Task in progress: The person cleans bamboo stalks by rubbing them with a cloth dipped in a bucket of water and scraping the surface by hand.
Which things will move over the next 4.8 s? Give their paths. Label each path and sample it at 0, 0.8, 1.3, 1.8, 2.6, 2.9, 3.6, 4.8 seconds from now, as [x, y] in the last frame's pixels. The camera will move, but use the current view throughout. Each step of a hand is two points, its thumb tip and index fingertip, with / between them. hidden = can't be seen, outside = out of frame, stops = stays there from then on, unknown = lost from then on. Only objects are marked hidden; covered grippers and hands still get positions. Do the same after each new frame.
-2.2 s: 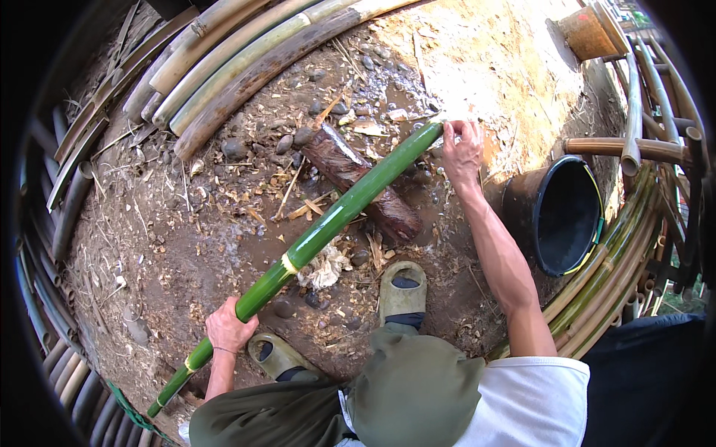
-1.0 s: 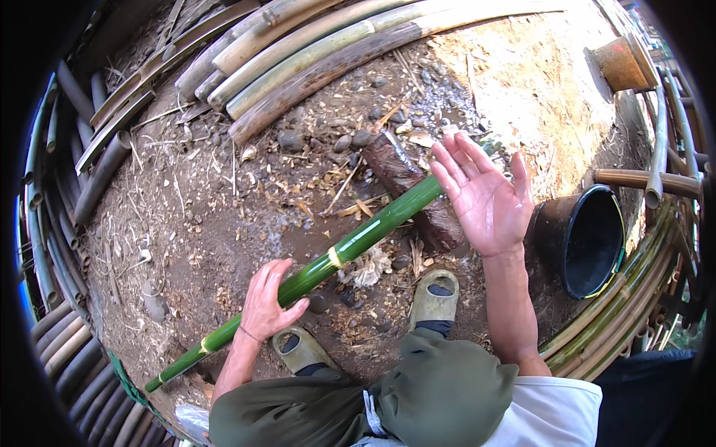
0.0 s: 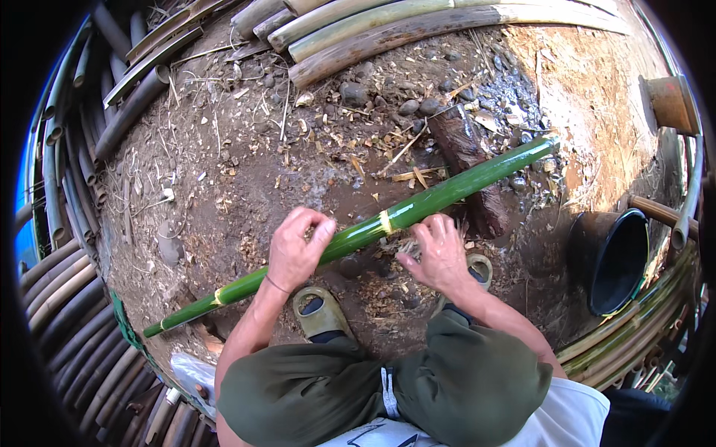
glossy green bamboo stalk: [375, 228] [424, 199] [403, 201] [398, 210] [385, 212] [408, 200] [402, 203] [361, 224]
crumpled beige cloth: [412, 248] [563, 241] [623, 235] [510, 169] [448, 192] [565, 133] [518, 162] [447, 187]
left hand: [331, 225]/[325, 224] [377, 242]/[366, 215] [337, 252]/[327, 226] [338, 252]/[330, 228] [332, 258]/[329, 224] [346, 247]/[336, 225] [338, 256]/[331, 239] [332, 248]/[325, 226]
right hand: [402, 258]/[411, 232] [589, 246]/[599, 236] [639, 243]/[631, 214] [498, 153]/[501, 156] [442, 177]/[444, 174] [551, 129]/[553, 132] [512, 147]/[515, 148] [415, 201]/[414, 197]

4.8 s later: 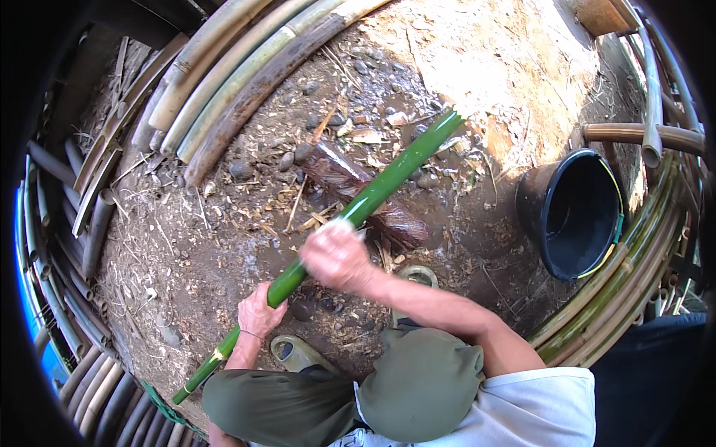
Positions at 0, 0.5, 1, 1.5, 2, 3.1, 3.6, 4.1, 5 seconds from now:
glossy green bamboo stalk: [300, 270] [332, 240] [327, 245] [326, 243] [332, 243] [330, 235] [324, 236] [315, 250] [299, 44]
crumpled beige cloth: [333, 230] [448, 132] [442, 127] [464, 103] [433, 141] [444, 151] [462, 132] [488, 127] [551, 223]
left hand: [283, 299]/[271, 283] [283, 300]/[271, 284] [288, 306]/[280, 292] [290, 294]/[278, 279] [293, 301]/[276, 280] [292, 303]/[276, 283] [293, 305]/[282, 288] [286, 302]/[271, 277] [133, 265]/[114, 241]
right hand: [318, 247]/[317, 244] [429, 120]/[433, 124] [426, 123]/[431, 127] [449, 100]/[457, 102] [427, 126]/[433, 129] [439, 126]/[443, 127] [446, 119]/[452, 121] [500, 96]/[509, 95] [461, 420]/[476, 395]

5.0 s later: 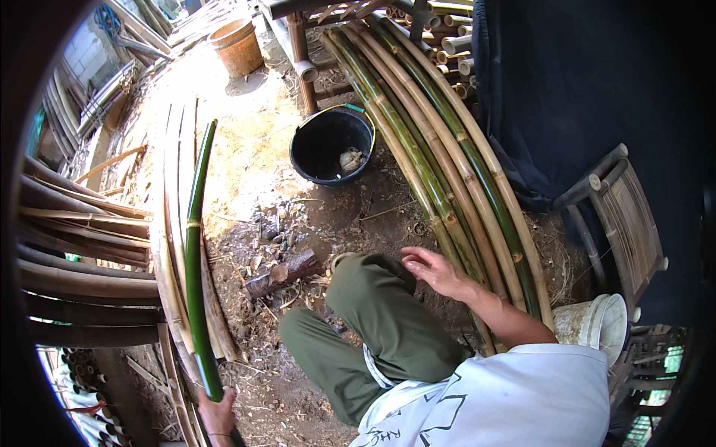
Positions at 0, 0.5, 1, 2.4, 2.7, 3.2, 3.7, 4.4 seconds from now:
glossy green bamboo stalk: [195, 268] [94, 104] [478, 21] [459, 188] [379, 106] stops
crumpled beige cloth: [351, 160] [351, 160] [351, 160] [351, 160] [351, 160] [351, 160] [351, 160] [328, 162]
pale yellow bamboo stalk: [169, 278] [169, 278] [169, 278] [169, 278] [169, 278] [169, 278] [165, 236] [247, 239]
right hand: [404, 264]/[400, 248] [233, 183]/outside unknown

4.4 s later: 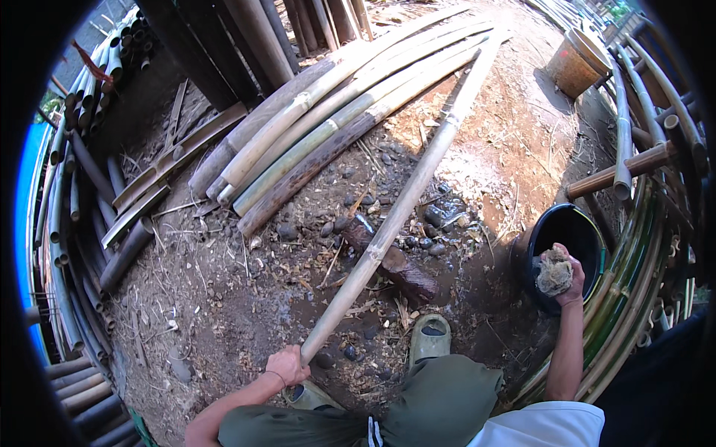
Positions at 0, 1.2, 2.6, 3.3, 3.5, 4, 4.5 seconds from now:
crumpled beige cloth: [554, 270] [426, 237] [362, 292] [337, 319] [357, 299] [362, 298] [371, 289]
pale yellow bamboo stalk: [416, 184] [404, 249] [413, 228] [423, 227] [432, 214] [435, 213] [442, 203]
left hand: [308, 368]/[295, 352] [315, 320]/[325, 323] [313, 323]/[324, 331] [314, 317]/[333, 320] [329, 315]/[355, 333] [331, 304]/[348, 312] [341, 297]/[355, 307]
right hand: [565, 258]/[552, 246] [414, 235]/[410, 229] [356, 283]/[355, 282] [331, 316]/[330, 312] [349, 293]/[349, 289] [353, 289]/[355, 286] [365, 278]/[370, 276]

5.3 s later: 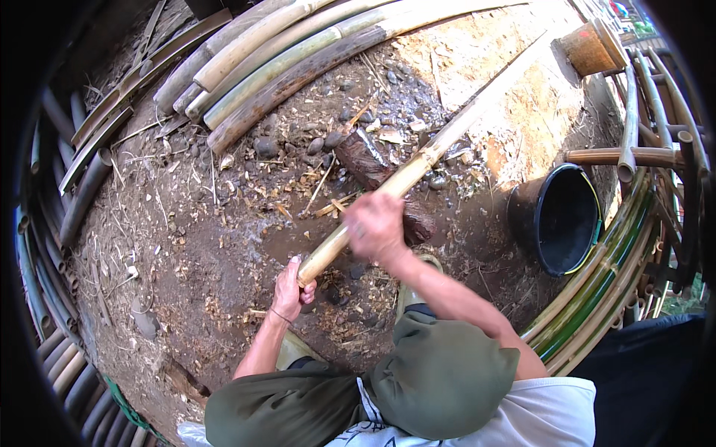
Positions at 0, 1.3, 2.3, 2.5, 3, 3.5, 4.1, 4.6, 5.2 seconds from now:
crumpled beige cloth: [360, 227] [550, 212] [388, 189] [476, 111] [477, 117] [479, 115] [391, 188] [369, 200] [363, 219]
pale yellow bamboo stalk: [431, 154] [407, 157] [423, 151] [436, 149] [437, 152] [435, 155] [423, 152] [421, 153] [419, 157]
left hand: [294, 255]/[313, 271] [298, 261]/[291, 243] [328, 274]/[310, 261] [331, 278]/[315, 268] [334, 269]/[320, 245] [338, 271]/[327, 257] [334, 276]/[324, 255] [342, 274]/[328, 242] [346, 273]/[336, 253]
right hand: [353, 216]/[357, 218] [562, 197]/[553, 206] [389, 173]/[391, 174] [457, 109]/[463, 110] [454, 122]/[458, 126] [450, 121]/[451, 128] [393, 175]/[393, 173] [376, 199]/[374, 194] [363, 224]/[358, 219]

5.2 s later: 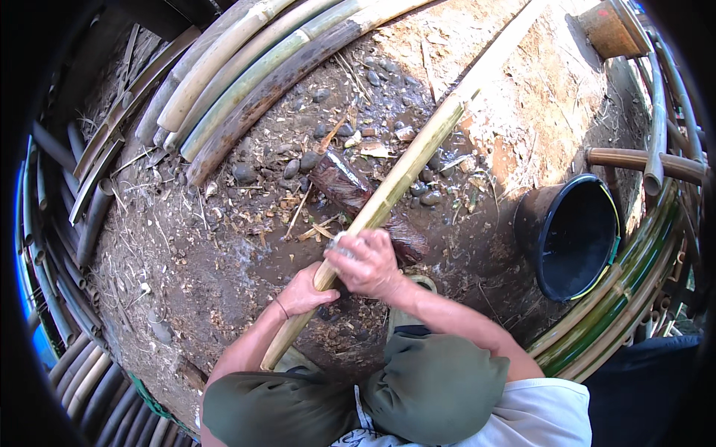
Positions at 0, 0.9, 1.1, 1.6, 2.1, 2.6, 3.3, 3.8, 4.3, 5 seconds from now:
crumpled beige cloth: [341, 246] [358, 215] [391, 177] [402, 168] [439, 133] [478, 97] [338, 258] [364, 212] [368, 221] [455, 137]
pale yellow bamboo stalk: [412, 163] [410, 160] [412, 152] [422, 142] [405, 177] [422, 166] [407, 172] [399, 179] [398, 180] [405, 185]
left hand: [332, 293]/[324, 271] [338, 285]/[324, 262] [341, 289]/[338, 269] [342, 284]/[326, 258] [343, 285]/[336, 265] [350, 283]/[339, 262] [326, 312]/[324, 298] [288, 346]/[267, 321] [316, 300]/[296, 278] [326, 288]/[312, 275]
right hand: [341, 250]/[336, 246] [360, 214]/[358, 215] [386, 177]/[386, 177] [395, 175]/[393, 170] [407, 147]/[406, 148] [458, 99]/[458, 102] [346, 250]/[342, 244] [366, 210]/[367, 207] [370, 216]/[369, 213] [444, 130]/[445, 131]

